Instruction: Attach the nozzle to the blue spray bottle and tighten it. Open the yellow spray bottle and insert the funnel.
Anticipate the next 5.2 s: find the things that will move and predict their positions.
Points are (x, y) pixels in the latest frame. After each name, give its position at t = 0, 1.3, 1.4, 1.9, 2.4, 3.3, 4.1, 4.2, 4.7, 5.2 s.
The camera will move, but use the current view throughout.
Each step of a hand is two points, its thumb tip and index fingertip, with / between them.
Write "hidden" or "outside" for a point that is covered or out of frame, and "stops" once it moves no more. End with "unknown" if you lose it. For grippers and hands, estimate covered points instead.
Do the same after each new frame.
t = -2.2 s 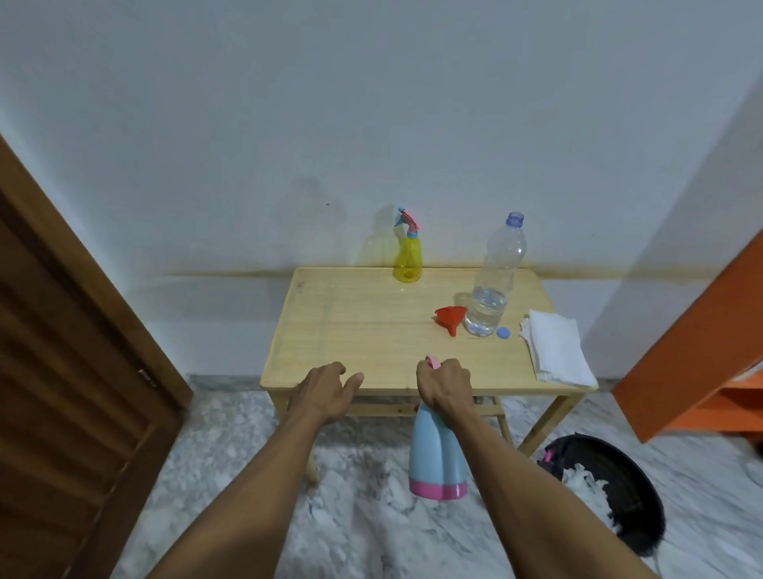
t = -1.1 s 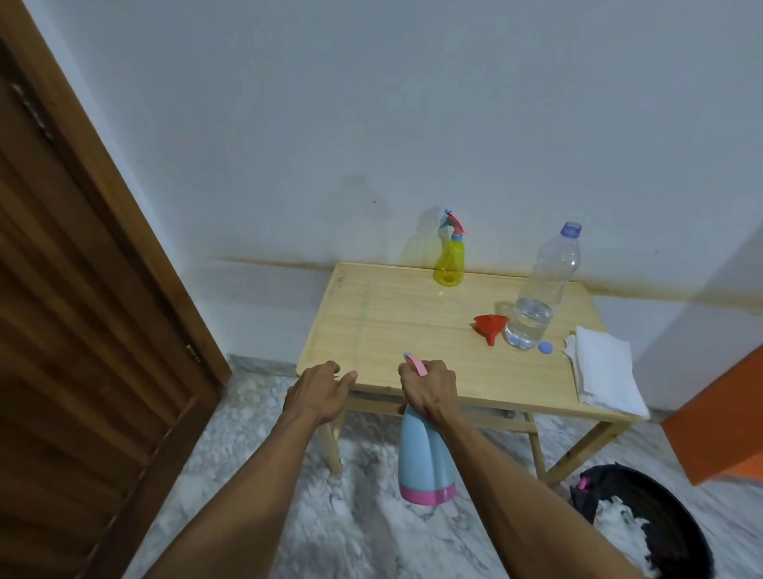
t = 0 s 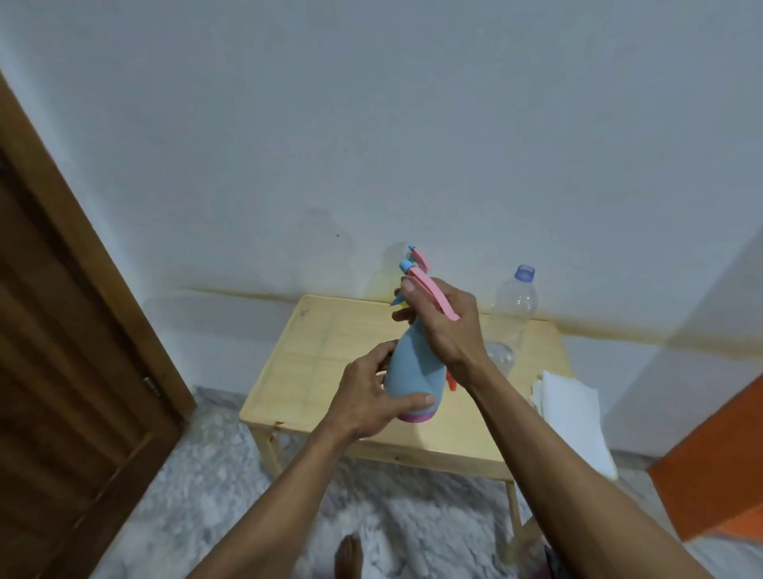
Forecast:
blue spray bottle: (416, 368) (358, 290) stops
yellow spray bottle body: (415, 300) (415, 300) (415, 300) (415, 300) (415, 300) (408, 298) (392, 299) (391, 301) (396, 297) (395, 290)
pink and blue spray nozzle with tube: (417, 257) (417, 257) (417, 257) (417, 257) (417, 257) (421, 250) (397, 226) (395, 225) (399, 222) (407, 211)
left hand: (431, 397)/(410, 344) (367, 298)/(353, 284) (365, 298)/(351, 284) (363, 298)/(347, 286) (367, 306)/(354, 298) (422, 288)/(405, 281) (394, 276)/(386, 269) (393, 277)/(384, 269) (390, 263)/(388, 261) (388, 258)/(388, 255)
right hand: (406, 284)/(400, 296) (355, 270)/(360, 262) (353, 272)/(358, 263) (350, 276)/(354, 265) (401, 243)/(402, 233) (415, 260)/(419, 257) (395, 242)/(400, 239) (390, 244)/(400, 242) (395, 237)/(404, 235) (401, 232)/(396, 235)

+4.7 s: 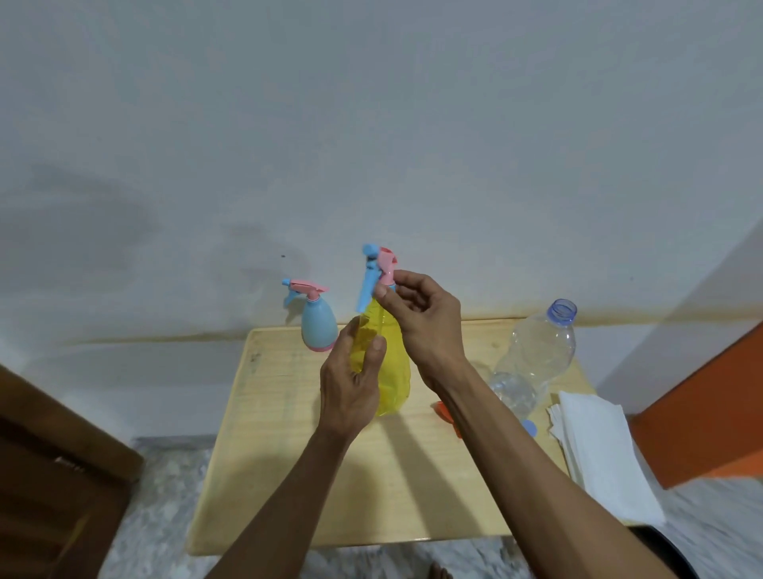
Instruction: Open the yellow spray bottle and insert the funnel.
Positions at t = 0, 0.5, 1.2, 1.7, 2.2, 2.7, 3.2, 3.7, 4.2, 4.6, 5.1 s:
yellow spray bottle body: (385, 359) (383, 355) (369, 371) (327, 403) (349, 423) (357, 430) (355, 432) (358, 432) (358, 431) (357, 431) (356, 437)
pink and blue spray nozzle with tube: (380, 264) (392, 250) (363, 264) (449, 231) (397, 380) (391, 390) (393, 397) stops
red funnel: (445, 413) (445, 413) (445, 413) (445, 413) (445, 413) (445, 413) (445, 413) (451, 408) (423, 359) (367, 378) (356, 395)
left hand: (377, 334)/(367, 315) (374, 330)/(368, 311) (383, 362)/(357, 331) (341, 402)/(315, 373) (367, 433)/(343, 396) (376, 438)/(348, 406) stops
right hand: (377, 289)/(389, 279) (387, 282)/(378, 284) (370, 293)/(376, 283) (448, 265)/(448, 256) (405, 398)/(407, 395) (398, 400)/(400, 413) (413, 399)/(423, 386) (441, 415)/(461, 396) (421, 380)/(427, 377) (374, 402)/(379, 393) (368, 421)/(372, 405)

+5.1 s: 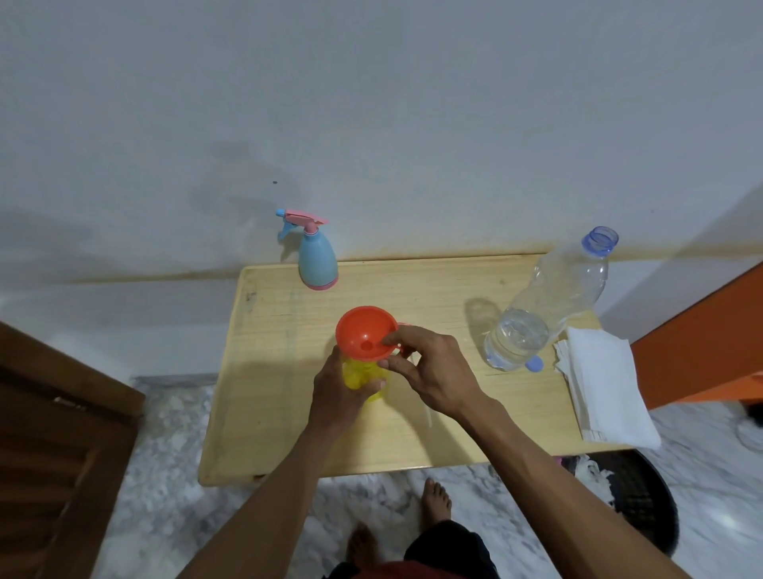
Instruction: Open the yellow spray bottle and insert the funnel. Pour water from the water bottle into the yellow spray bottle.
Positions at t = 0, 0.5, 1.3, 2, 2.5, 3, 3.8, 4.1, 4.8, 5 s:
clear plastic water bottle: (552, 300) (552, 300) (546, 288) (501, 280) (500, 314) (502, 316) (510, 314) (510, 325) (534, 303) (539, 303)
left hand: (386, 381)/(357, 346) (391, 389)/(336, 331) (399, 357)/(349, 310) (399, 357)/(347, 314) (396, 358)/(345, 312) (399, 359)/(346, 311) stops
right hand: (381, 360)/(384, 343) (438, 339)/(455, 298) (516, 290)/(576, 259) (461, 285)/(457, 192) (467, 330)/(430, 274) (471, 332)/(431, 278) (475, 329)/(437, 270) (472, 339)/(446, 272) (512, 306)/(562, 256) (516, 305)/(570, 258)

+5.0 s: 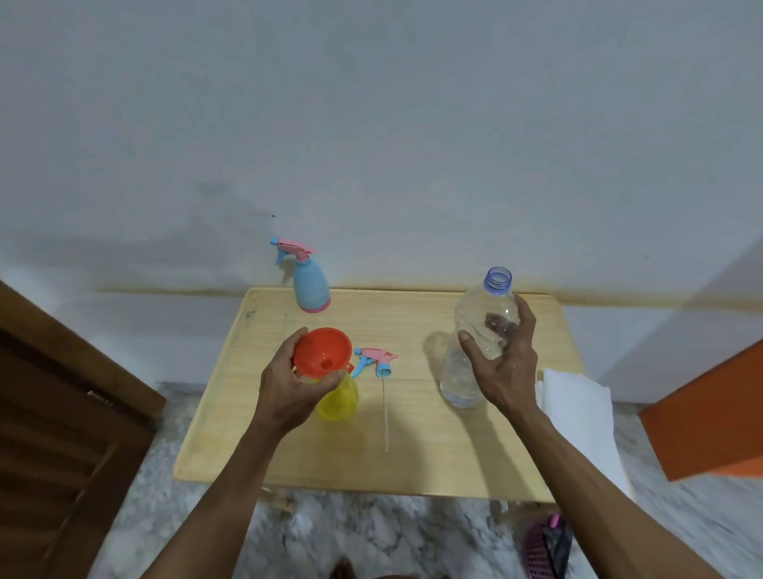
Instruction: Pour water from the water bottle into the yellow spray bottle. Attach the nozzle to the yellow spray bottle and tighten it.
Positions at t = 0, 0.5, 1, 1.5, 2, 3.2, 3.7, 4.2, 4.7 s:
yellow spray bottle body: (337, 399) (337, 399) (337, 399) (337, 399) (337, 399) (337, 399) (337, 399) (329, 384) (302, 335)
pink and blue spray nozzle with tube: (376, 357) (376, 357) (376, 357) (376, 357) (376, 357) (376, 357) (376, 357) (367, 353) (381, 250)
red funnel: (322, 352) (321, 353) (324, 353) (372, 315) (420, 383) (419, 400) stops
left hand: (344, 374)/(306, 328) (344, 374)/(306, 331) (351, 374)/(306, 334) (394, 341)/(350, 296) (429, 407)/(413, 363) (419, 421)/(394, 388) (329, 410)/(305, 376) (347, 400)/(323, 363) (315, 344)/(300, 320)
right hand: (461, 337)/(513, 296) (470, 341)/(528, 300) (470, 342)/(531, 303) (469, 343)/(531, 304) (457, 339)/(515, 293) (450, 383)/(476, 389) (382, 352)/(393, 350) (376, 356)/(393, 357) (379, 262)/(412, 242)

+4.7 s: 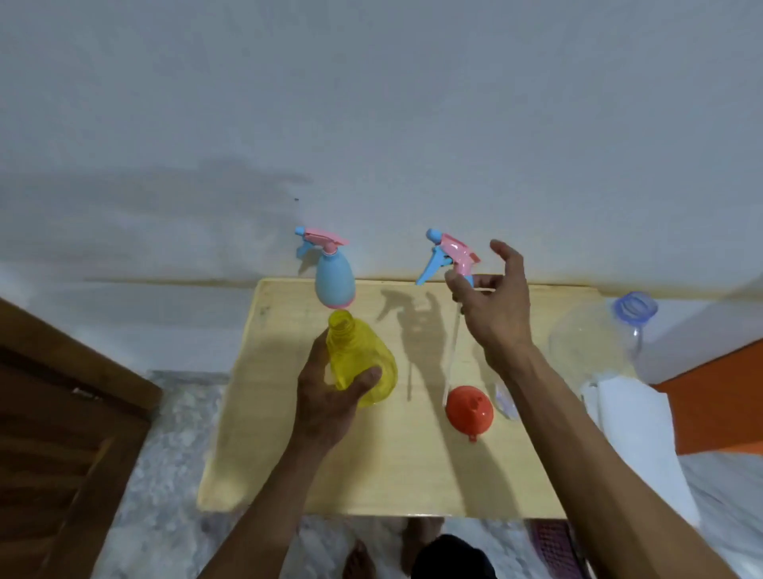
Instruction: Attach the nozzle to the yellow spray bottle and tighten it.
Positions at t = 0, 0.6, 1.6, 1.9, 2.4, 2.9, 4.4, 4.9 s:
yellow spray bottle body: (359, 358) (372, 368) (398, 375) (402, 380) (404, 351) (406, 331) (421, 323) (414, 325)
pink and blue spray nozzle with tube: (453, 253) outside (426, 235) (419, 220) (406, 177) (430, 165) (427, 157) (440, 165)
left hand: (378, 371)/(349, 334) (398, 361)/(369, 293) (405, 336)/(394, 281) (409, 333)/(401, 286) (408, 305)/(393, 255) (406, 289)/(388, 237) (416, 278)/(400, 236) (428, 285)/(396, 237)
right hand: (451, 269)/(488, 242) outside (419, 257)/(420, 191) (413, 260)/(430, 193) (429, 230)/(457, 208) (424, 218)/(409, 207) (432, 211)/(421, 187) (427, 214)/(423, 201)

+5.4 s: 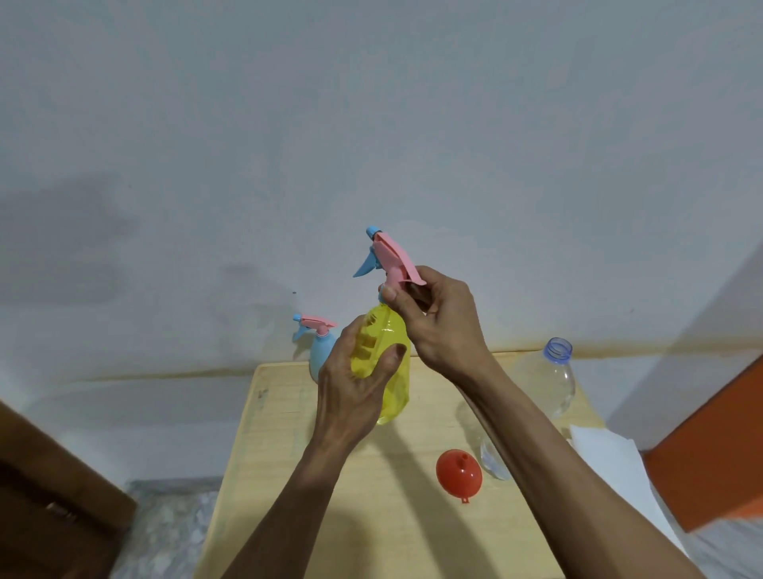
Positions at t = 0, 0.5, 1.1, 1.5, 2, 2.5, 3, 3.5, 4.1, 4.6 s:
yellow spray bottle body: (384, 362) (375, 394) outside outside outside outside outside outside outside (401, 576)
pink and blue spray nozzle with tube: (392, 258) (379, 278) (618, 517) outside outside outside outside outside outside (418, 475)
left hand: (395, 341)/(369, 311) (378, 375)/(361, 334) outside/(516, 537) outside outside outside outside outside outside outside/(396, 513)
right hand: (385, 288)/(387, 287) (370, 304)/(379, 290) (569, 494)/(548, 493) outside outside outside outside outside outside (378, 506)/(398, 470)

